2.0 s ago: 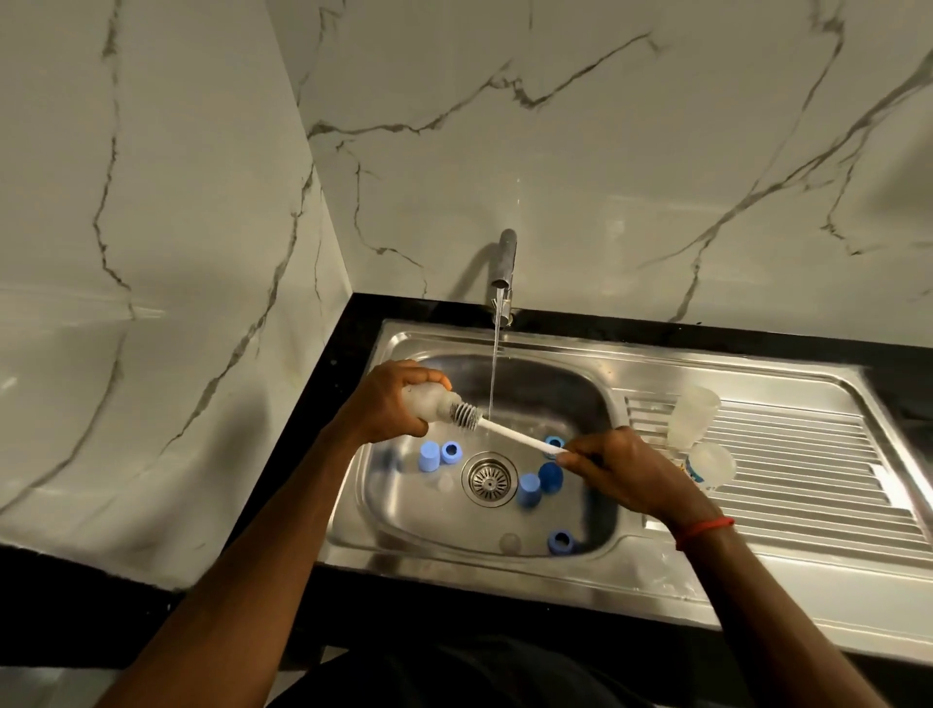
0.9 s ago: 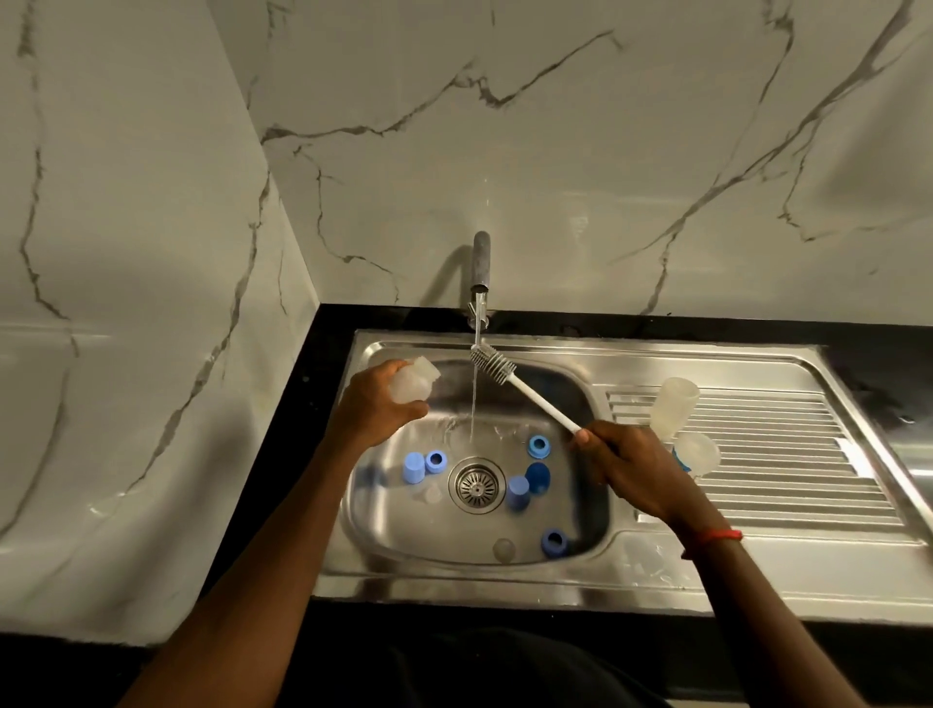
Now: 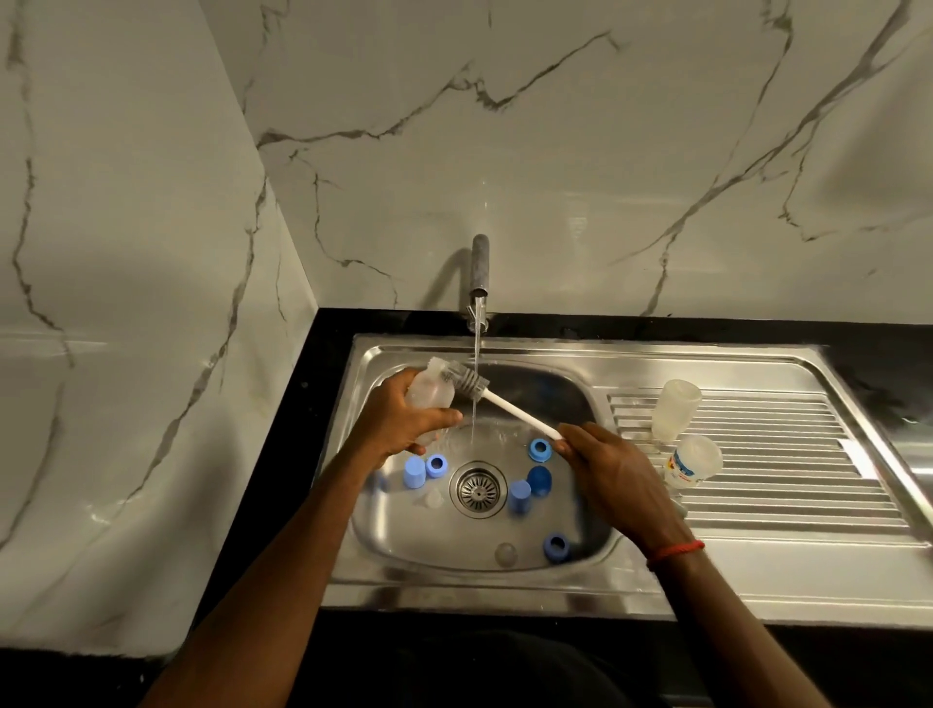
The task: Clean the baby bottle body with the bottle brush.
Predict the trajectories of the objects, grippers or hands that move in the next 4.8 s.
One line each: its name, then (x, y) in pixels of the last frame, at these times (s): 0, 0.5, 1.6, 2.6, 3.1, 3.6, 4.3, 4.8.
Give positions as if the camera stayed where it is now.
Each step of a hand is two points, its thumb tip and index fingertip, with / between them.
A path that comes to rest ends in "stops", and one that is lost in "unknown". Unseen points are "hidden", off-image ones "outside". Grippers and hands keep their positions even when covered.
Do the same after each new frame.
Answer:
frosted plain baby bottle: (430, 388) (439, 382) (431, 378) (442, 382) (459, 402) (444, 399) (451, 400) (447, 393)
white and grey bottle brush: (542, 426) (540, 422) (525, 382) (517, 397) (521, 401) (526, 405) (523, 395) (528, 404)
left hand: (466, 416)/(437, 382) (464, 390)/(443, 377) (445, 379)/(431, 367) (473, 379)/(448, 361) (457, 367)/(462, 379) (430, 367)/(464, 390) (457, 364)/(471, 385) (431, 366)/(467, 389)
right hand: (558, 442)/(558, 437) (557, 442)/(559, 440) (536, 389)/(539, 404) (524, 399)/(529, 412) (532, 409)/(531, 408) (540, 415)/(538, 410) (537, 404)/(532, 396) (541, 415)/(537, 420)

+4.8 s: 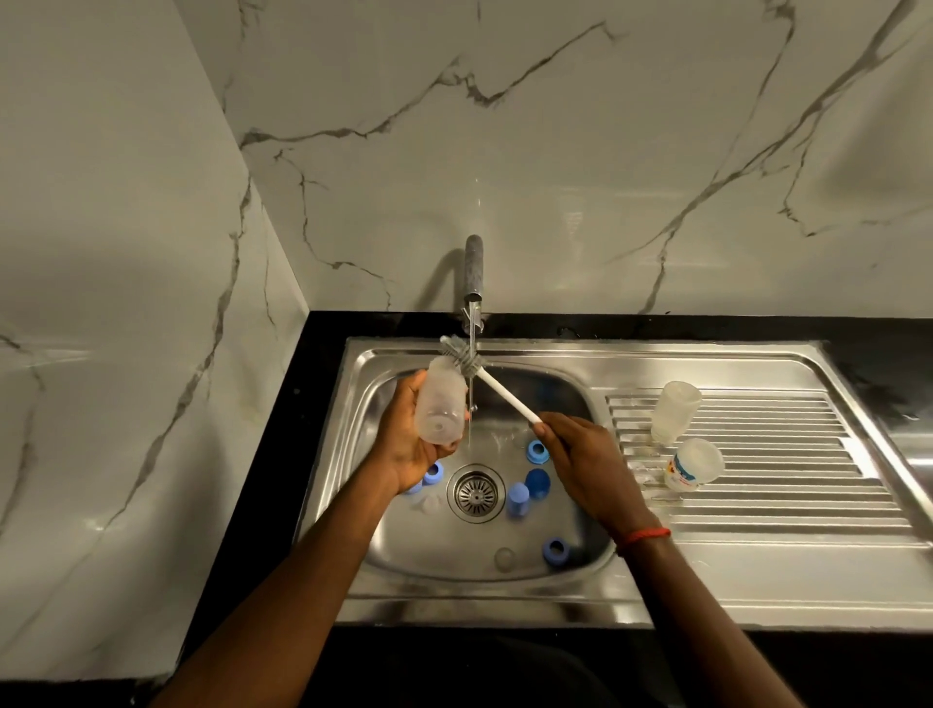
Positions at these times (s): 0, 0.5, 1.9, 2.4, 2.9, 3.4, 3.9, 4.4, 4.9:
frosted plain baby bottle: (442, 401) (443, 423) (437, 401) (434, 409) (440, 404) (427, 401) (420, 398) (436, 391) (438, 409)
white and grey bottle brush: (525, 412) (531, 443) (526, 439) (518, 440) (532, 428) (497, 443) (512, 441) (550, 412) (510, 429)
left hand: (424, 374)/(462, 396) (438, 406)/(465, 442) (420, 364)/(454, 381) (415, 363)/(454, 381) (437, 375)/(461, 379) (415, 384)/(439, 391) (411, 379)/(432, 387) (418, 363)/(434, 377) (429, 363)/(453, 372)
right hand: (538, 424)/(534, 428) (543, 452)/(540, 461) (541, 449)/(535, 460) (531, 448)/(529, 459) (544, 439)/(542, 453) (515, 453)/(510, 459) (527, 450)/(522, 456) (568, 431)/(558, 443) (526, 441)/(522, 454)

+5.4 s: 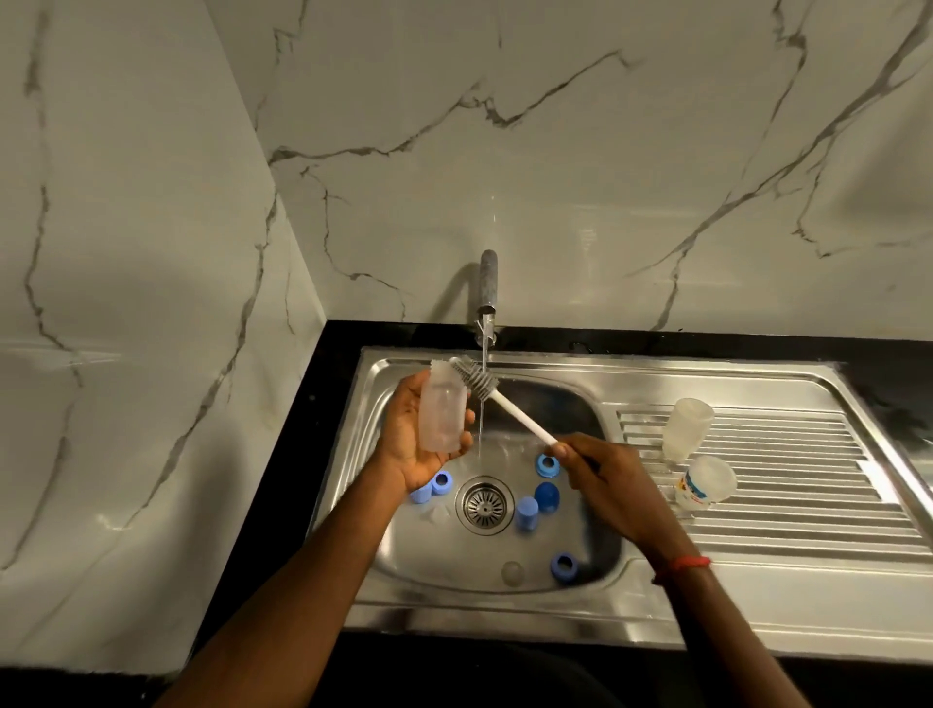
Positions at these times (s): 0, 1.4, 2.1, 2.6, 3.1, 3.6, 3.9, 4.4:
frosted plain baby bottle: (443, 407) (455, 422) (457, 435) (444, 423) (434, 414) (431, 423) stops
white and grey bottle brush: (542, 435) (549, 436) (517, 470) (539, 448) (521, 450) (520, 464) (539, 407) (547, 436)
left hand: (432, 374)/(468, 385) (450, 449)/(484, 406) (451, 466)/(480, 425) (445, 458)/(460, 411) (428, 447)/(450, 401) (426, 456)/(451, 410) (437, 463)/(454, 413) (429, 453)/(454, 405)
right hand: (557, 446)/(547, 454) (542, 440)/(545, 432) (527, 470)/(530, 489) (566, 464)/(557, 442) (547, 457)/(547, 479) (550, 447)/(550, 492) (571, 411)/(575, 389) (579, 446)/(584, 434)

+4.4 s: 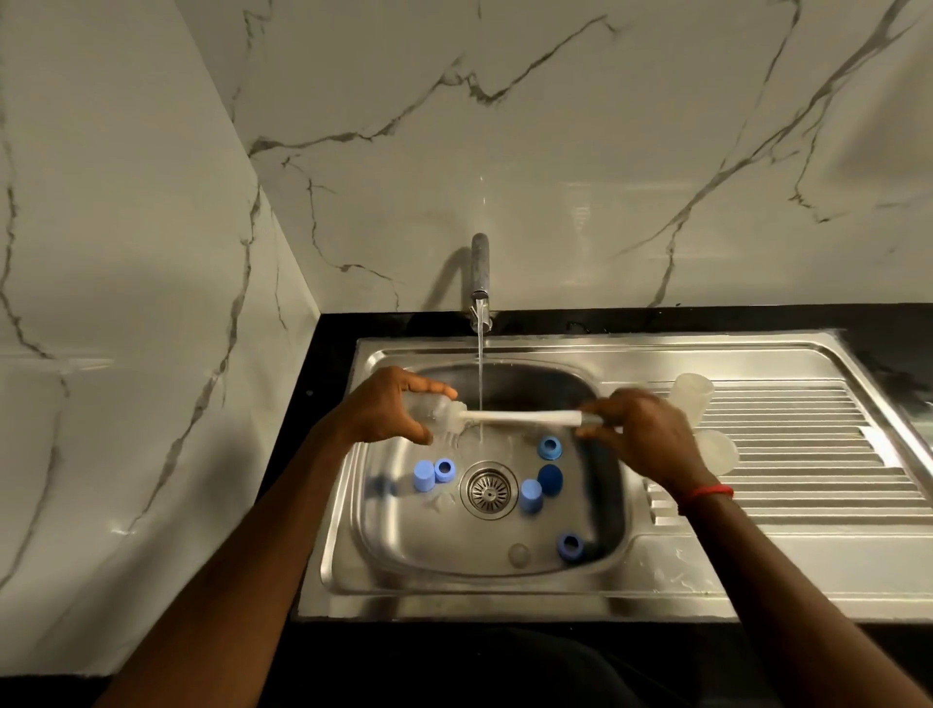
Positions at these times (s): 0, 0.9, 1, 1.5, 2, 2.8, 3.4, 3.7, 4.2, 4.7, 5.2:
frosted plain baby bottle: (434, 412) (428, 397) (420, 391) (480, 379) (478, 358) (476, 358) (474, 369) (484, 386) (486, 363) (471, 357) (482, 370)
white and grey bottle brush: (547, 419) (581, 402) (591, 385) (573, 378) (563, 381) (556, 389) (553, 392) (554, 393) (561, 392) stops
left hand: (429, 442)/(452, 393) (442, 428)/(433, 386) (445, 417)/(423, 382) (496, 385)/(481, 356) (490, 378)/(478, 340) (493, 373)/(480, 339) (479, 358)/(477, 361) (487, 377)/(471, 369) (506, 363)/(482, 341) (459, 363)/(482, 369) (467, 369)/(484, 383)
right hand: (580, 427)/(584, 415) (623, 415)/(631, 400) (634, 416)/(649, 397) (583, 420)/(571, 437) (572, 425)/(564, 433) (569, 432)/(561, 438) (564, 427)/(556, 437) (567, 430)/(559, 438) (572, 432)/(566, 438) stops

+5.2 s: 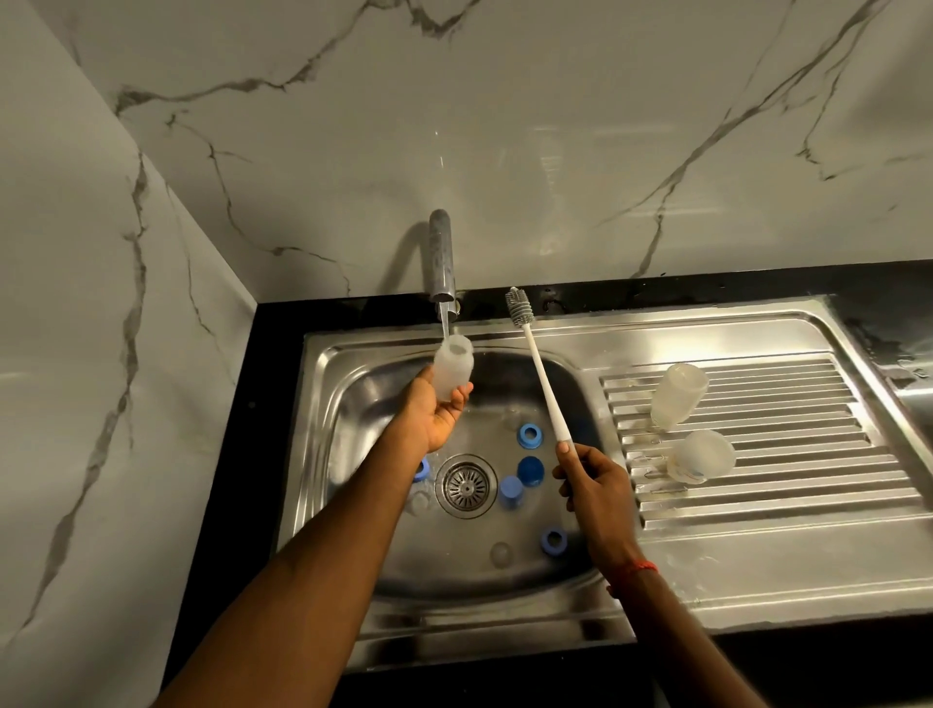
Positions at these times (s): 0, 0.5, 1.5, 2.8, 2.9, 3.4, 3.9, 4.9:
frosted plain baby bottle: (452, 366) (436, 363) (420, 411) (647, 437) (677, 418) (764, 354) (742, 383) (735, 393)
white and grey bottle brush: (550, 399) (545, 399) (549, 403) (700, 382) (741, 379) (881, 350) (892, 374) (858, 357)
left hand: (434, 368)/(454, 380) (421, 362)/(441, 375) (424, 388)/(397, 377) (679, 476)/(666, 412) (708, 456)/(692, 391) (787, 384)/(787, 322) (751, 402)/(773, 359) (712, 477)/(743, 436)
right hand: (563, 446)/(555, 454) (560, 446)/(552, 451) (563, 448)/(555, 454) (715, 454)/(696, 457) (749, 453)/(731, 454) (866, 424)/(849, 421) (879, 442)/(858, 435) (851, 424)/(828, 419)

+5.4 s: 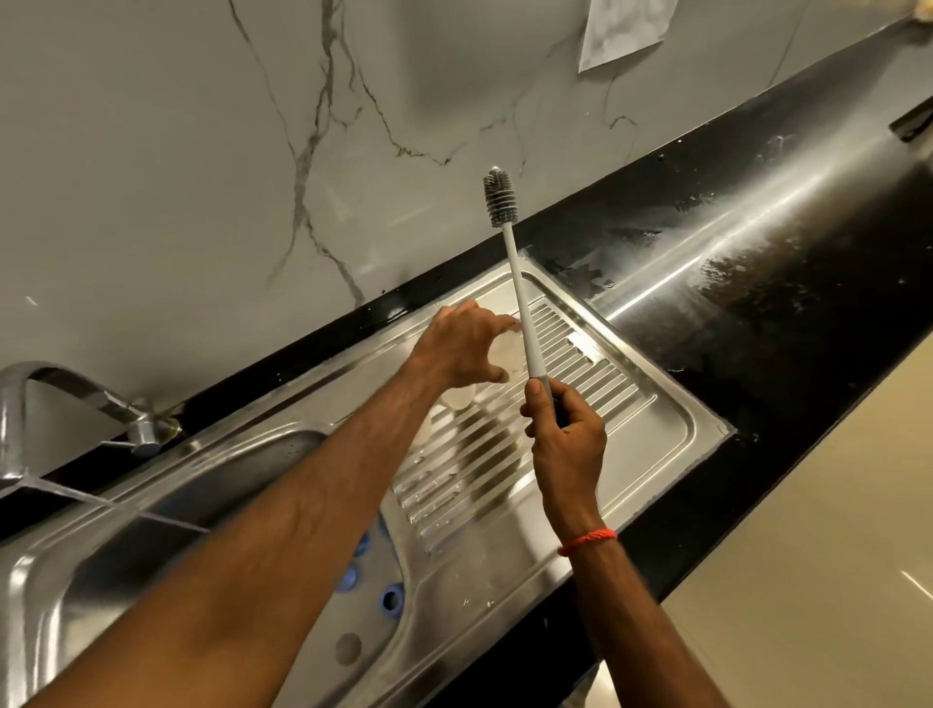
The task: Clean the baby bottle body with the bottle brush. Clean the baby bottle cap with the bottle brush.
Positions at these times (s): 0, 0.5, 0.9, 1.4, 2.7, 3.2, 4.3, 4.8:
white and grey bottle brush: (526, 318) (544, 320) (539, 324) (531, 319) (282, 498) (256, 540) (279, 557) (281, 560)
left hand: (508, 376)/(515, 327) (502, 363)/(503, 317) (505, 376)/(506, 325) (514, 334)/(502, 277) (146, 648)/(155, 616) (148, 664)/(154, 616) (194, 659)/(194, 617) (212, 660)/(228, 637)
right hand: (537, 383)/(531, 380) (553, 383)/(548, 381) (550, 387)/(545, 385) (543, 380)/(537, 380) (311, 537)/(328, 533) (277, 577)/(303, 570) (304, 603)/(323, 588) (307, 606)/(322, 588)

